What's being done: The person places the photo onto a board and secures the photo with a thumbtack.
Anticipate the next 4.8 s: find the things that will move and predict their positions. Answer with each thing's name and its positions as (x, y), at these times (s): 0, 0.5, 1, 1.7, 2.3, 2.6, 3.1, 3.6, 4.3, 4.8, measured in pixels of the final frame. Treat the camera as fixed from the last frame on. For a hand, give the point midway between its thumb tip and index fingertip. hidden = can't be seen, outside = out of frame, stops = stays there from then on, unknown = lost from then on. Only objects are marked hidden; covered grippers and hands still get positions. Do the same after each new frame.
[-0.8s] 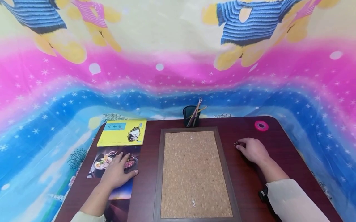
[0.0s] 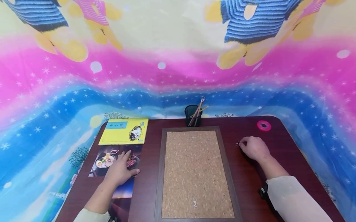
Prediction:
steak photo: (131, 158) (132, 157) (134, 157) (137, 154) (139, 154) (139, 153) (140, 153) (140, 153) (148, 149) (157, 146)
thumbtack: (237, 144) (236, 144) (237, 144) (240, 144) (242, 145) (243, 144) (244, 142) (242, 142) (235, 143) (228, 146)
left hand: (136, 161) (134, 161) (135, 160) (138, 156) (140, 156) (140, 156) (141, 156) (142, 155) (151, 150) (160, 149)
right hand: (243, 144) (240, 145) (241, 145) (244, 144) (248, 144) (249, 145) (250, 144) (246, 143) (238, 143) (231, 146)

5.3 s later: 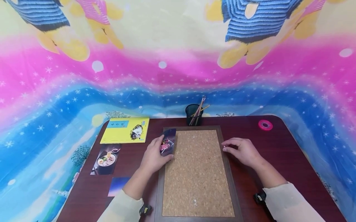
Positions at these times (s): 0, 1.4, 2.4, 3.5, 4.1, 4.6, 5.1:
steak photo: (167, 143) (179, 147) stops
thumbtack: (222, 147) (212, 144) (196, 136) (180, 133) stops
left hand: (170, 146) (186, 148) stops
right hand: (225, 147) (215, 145) (199, 138) (182, 133) stops

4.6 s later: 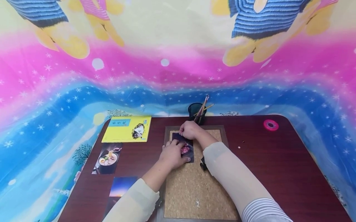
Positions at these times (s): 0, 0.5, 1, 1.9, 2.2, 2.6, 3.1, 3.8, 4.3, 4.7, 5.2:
left hand: (189, 151) (189, 151) (189, 151) (189, 151) (189, 151) (189, 150) (188, 151) (184, 151) (166, 156) (156, 161) (147, 168)
right hand: (182, 135) (183, 134) (184, 133) (184, 133) (183, 133) (184, 133) (187, 134) (196, 136) (198, 138) (202, 141) (215, 144)

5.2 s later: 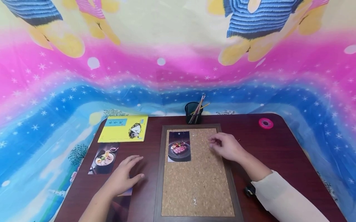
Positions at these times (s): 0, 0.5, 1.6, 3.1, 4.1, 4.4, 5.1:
sunset road photo: (121, 199) (121, 199) (123, 197) (120, 193) (125, 181) (132, 176) (150, 162)
left hand: (144, 167) (138, 176) (128, 193) (126, 195) (128, 182) (131, 175) (152, 159)
right hand: (212, 143) (225, 145) (241, 145) (243, 141) (246, 139) (246, 139) (239, 139)

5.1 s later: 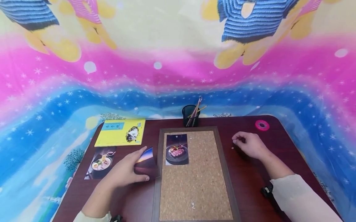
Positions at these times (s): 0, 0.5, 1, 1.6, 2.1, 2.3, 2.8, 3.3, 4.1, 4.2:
sunset road photo: (146, 163) (159, 156) (176, 151) (189, 150) (198, 147) (201, 146) (203, 145) (203, 146) (203, 149) (203, 149)
thumbtack: (233, 141) (226, 141) (221, 141) (216, 140) (213, 140) (213, 139) (212, 137) (210, 133) (201, 133) (201, 133)
left hand: (149, 162) (162, 155) (177, 150) (193, 148) (201, 145) (204, 144) (207, 143) (207, 145) (207, 148) (207, 148)
right hand: (236, 141) (228, 141) (223, 142) (218, 142) (215, 140) (214, 140) (214, 138) (212, 134) (204, 134) (203, 134)

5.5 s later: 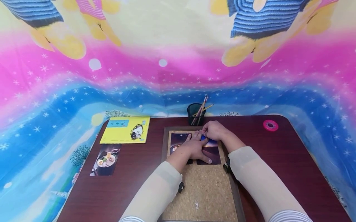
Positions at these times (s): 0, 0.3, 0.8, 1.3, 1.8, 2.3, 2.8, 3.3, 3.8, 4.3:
right hand: (206, 134) (206, 134) (206, 133) (206, 133) (206, 134) (206, 134) (207, 133) (213, 134) (222, 136) (229, 140)

